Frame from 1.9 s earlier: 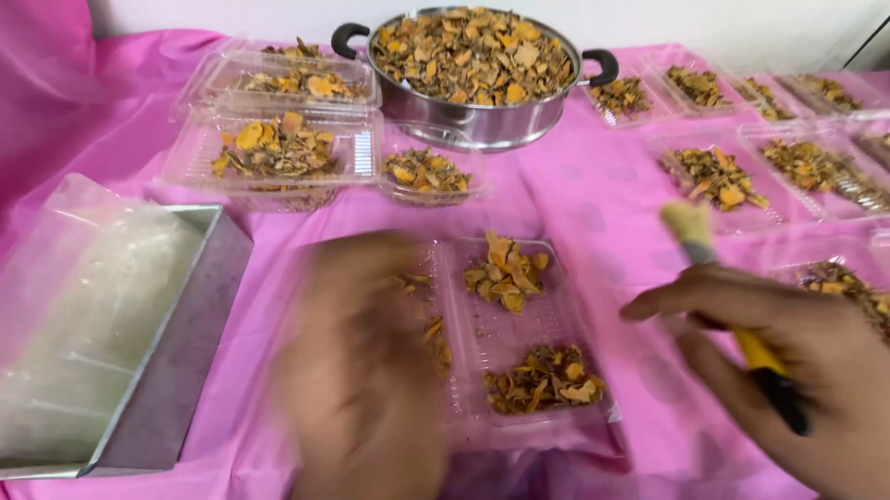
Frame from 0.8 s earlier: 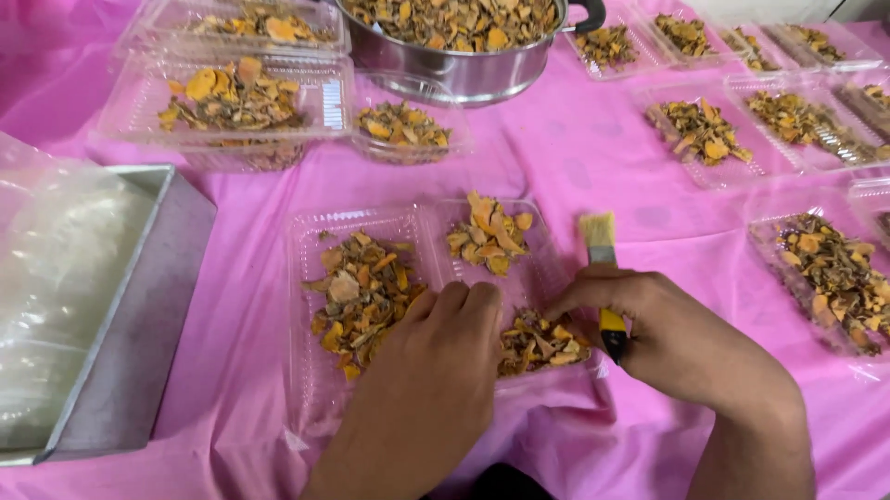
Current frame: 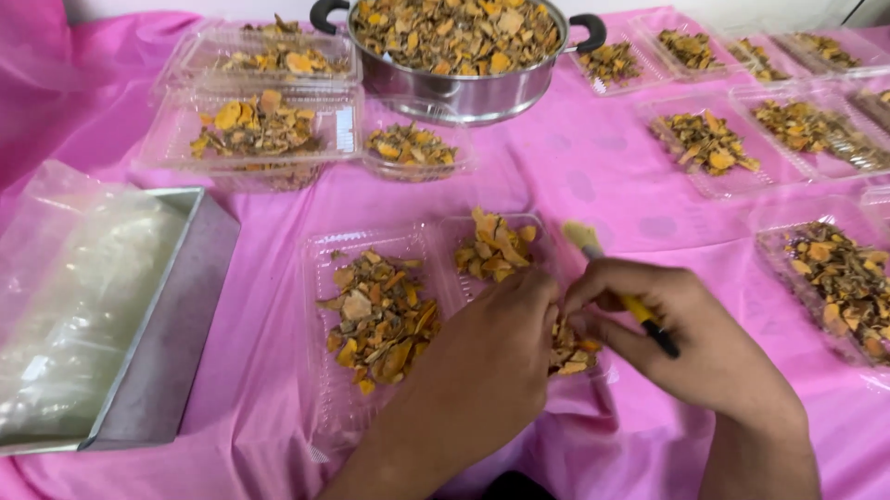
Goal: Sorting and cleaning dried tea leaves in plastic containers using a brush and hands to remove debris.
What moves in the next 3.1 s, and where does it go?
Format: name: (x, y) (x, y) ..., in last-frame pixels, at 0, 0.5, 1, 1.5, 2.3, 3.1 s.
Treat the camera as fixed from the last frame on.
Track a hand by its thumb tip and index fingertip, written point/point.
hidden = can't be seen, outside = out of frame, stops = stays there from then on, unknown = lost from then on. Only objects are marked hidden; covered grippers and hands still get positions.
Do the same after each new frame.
yellow-handled paintbrush: (622, 289) (599, 297) (600, 306) (544, 365) (661, 395) (608, 329)
small orange dried slice: hidden (528, 320) (510, 313) (508, 306) (503, 293) (537, 330)
left hand: (534, 327)/(556, 320) (519, 332)/(527, 345) (496, 335)/(502, 342) (400, 362)/(398, 351) (491, 316)/(496, 324) (532, 337)/(530, 365)
right hand: (582, 323)/(563, 319) (533, 321)/(531, 303) (582, 307)/(530, 277) (525, 404)/(473, 359) (727, 412)/(640, 336) (547, 346)/(563, 322)

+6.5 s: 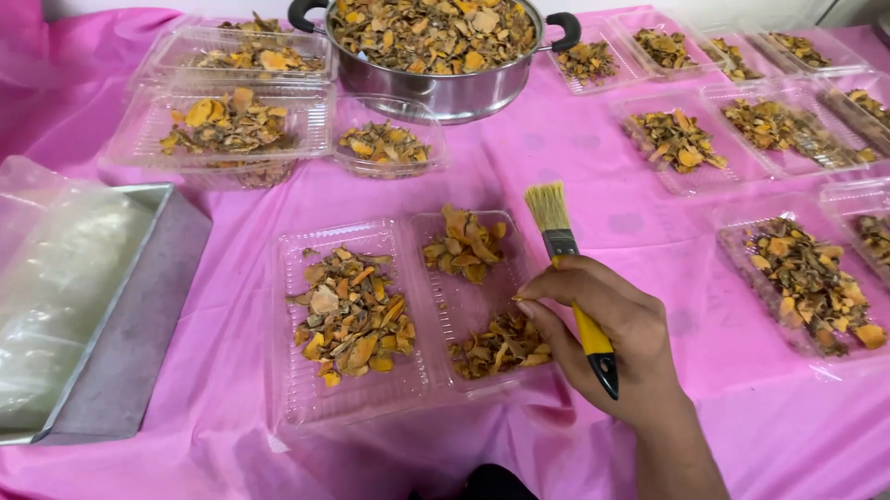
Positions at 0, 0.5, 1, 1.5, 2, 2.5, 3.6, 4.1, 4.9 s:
yellow-handled paintbrush: (576, 289) (568, 290) (585, 305) (587, 330) (576, 327) (568, 372) (495, 206) (507, 274) (473, 271)
small orange dried slice: (519, 299) (510, 298) (517, 293) (514, 316) (504, 303) (474, 275) hidden hidden hidden
right hand: (523, 304)/(524, 293) (518, 306)/(515, 294) (525, 304)/(533, 290) (529, 327)/(541, 308) (527, 326)/(530, 303) (576, 390)/(556, 364) (469, 220)/(450, 219) (492, 333)/(448, 340) (434, 323)/(419, 319)

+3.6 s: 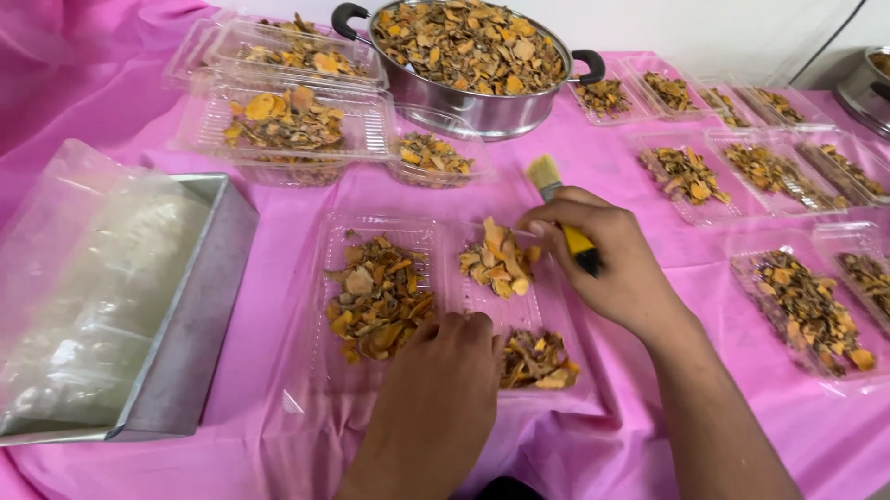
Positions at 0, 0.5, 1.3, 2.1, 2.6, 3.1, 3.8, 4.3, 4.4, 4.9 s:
yellow-handled paintbrush: (565, 218) (573, 283) (552, 277) (620, 292) (554, 399) (583, 383) (558, 383) (524, 321) (544, 314) (547, 333)
small brown dried slice: hidden hidden (489, 317) (466, 310) (459, 304) (451, 297) (439, 314) (471, 346) (490, 336) (494, 348)
left hand: (482, 347)/(483, 354) (438, 351)/(450, 333) (473, 330)/(478, 338) (465, 336)/(458, 342) (449, 343)/(451, 339) (445, 324)/(449, 343) (432, 327)/(428, 354) (463, 341)/(462, 369) (465, 343)/(467, 361) (484, 376)/(486, 382)
right hand: (538, 229)/(518, 227) (556, 338)/(513, 343) (511, 325)/(497, 320) (605, 307)/(623, 239) (606, 429)/(566, 341) (612, 402)/(576, 344) (580, 373)/(538, 368) (497, 344)/(488, 326) (513, 346)/(504, 329) (527, 347)/(524, 324)

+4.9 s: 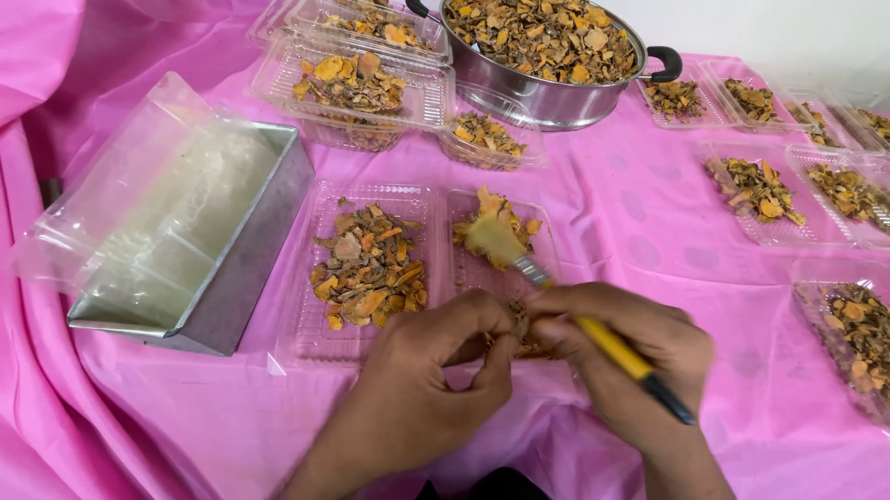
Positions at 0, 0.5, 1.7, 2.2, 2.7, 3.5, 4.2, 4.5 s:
yellow-handled paintbrush: (577, 317) (605, 381) (537, 177) (581, 276) (631, 264) (636, 281) (677, 300) (632, 396)
small brown dried slice: (520, 322) (472, 283) hidden hidden hidden hidden hidden hidden
long orange dried slice: hidden hidden hidden (542, 311) (550, 307) (533, 308) (531, 302) (501, 307)
left hand: (506, 348)/(507, 351) (463, 295)/(472, 292) (468, 317)/(467, 320) (468, 327)/(471, 338) (479, 327)/(481, 339) (497, 345)/(504, 348) (492, 350)/(490, 360) (485, 324)/(479, 345)
right hand: (554, 327)/(555, 304) (636, 397)/(610, 351) (524, 210)/(505, 199) (553, 322)/(551, 332) (577, 307)/(573, 303) (565, 302)/(563, 289) (658, 307)/(626, 256) (681, 394)/(603, 387)

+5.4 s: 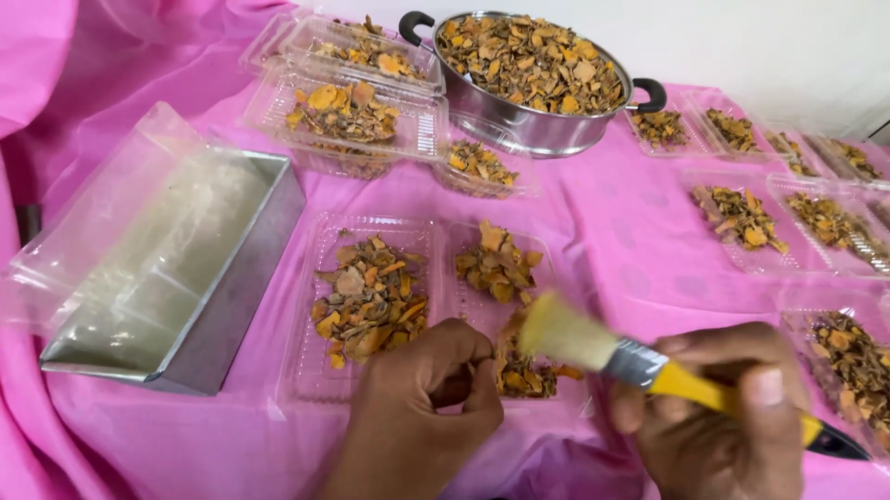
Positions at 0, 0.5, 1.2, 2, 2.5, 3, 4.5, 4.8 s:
yellow-handled paintbrush: (688, 382) (707, 339) (636, 427) (667, 368) (607, 373) (642, 388) (614, 432) (640, 424)
long orange dried slice: (512, 333) (522, 338) (503, 311) (596, 367) (543, 364) (540, 369) (527, 342) (518, 340)
left hand: (485, 385)/(488, 392) (492, 393)/(496, 401) (486, 374)/(488, 384) (524, 389)/(532, 388) (519, 392)/(513, 413) (517, 403)/(501, 420) (490, 388)/(487, 390) (484, 390)/(479, 391)
right hand: (742, 360)/(673, 357) (745, 325)/(697, 324) (660, 402)/(600, 393) (600, 395)/(620, 377) (556, 394)/(560, 374) (608, 428)/(596, 375) (631, 437)/(599, 386) (658, 409)/(623, 373)

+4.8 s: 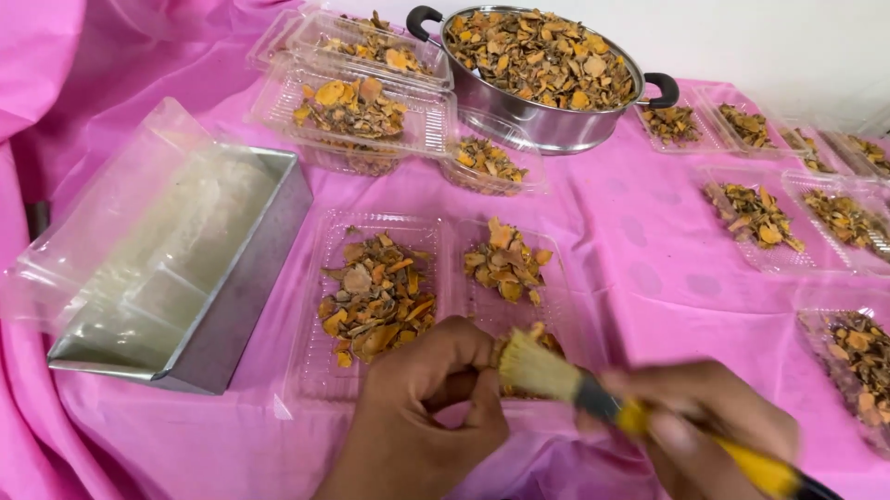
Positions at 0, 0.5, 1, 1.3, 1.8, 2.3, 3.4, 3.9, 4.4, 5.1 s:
yellow-handled paintbrush: (654, 428) (676, 364) (588, 271) (523, 239) (635, 313) (583, 316) (621, 371) (623, 378) (663, 414) (621, 439)
long orange dried slice: (526, 340) (515, 352) (522, 265) (491, 234) stops
tiny dried fragment: hidden hidden hidden hidden hidden hidden (538, 372) (533, 372) (513, 353) (501, 339)
left hand: (491, 391)/(487, 393) (487, 383)/(482, 393) (477, 360)/(469, 357) (485, 391)/(489, 397) (475, 394)/(487, 392) (490, 390)/(487, 397) (528, 394)/(538, 400) (524, 400)/(530, 407) (505, 384)/(509, 377) (496, 369)/(499, 367)
right hand: (672, 413)/(636, 375) (648, 358)/(630, 328) (567, 289)/(539, 276) (522, 261)/(492, 246) (618, 362)/(573, 342) (597, 366)/(562, 367) (546, 388)/(547, 356) (532, 385)/(536, 363) (690, 441)/(683, 351) (633, 489)/(613, 404)

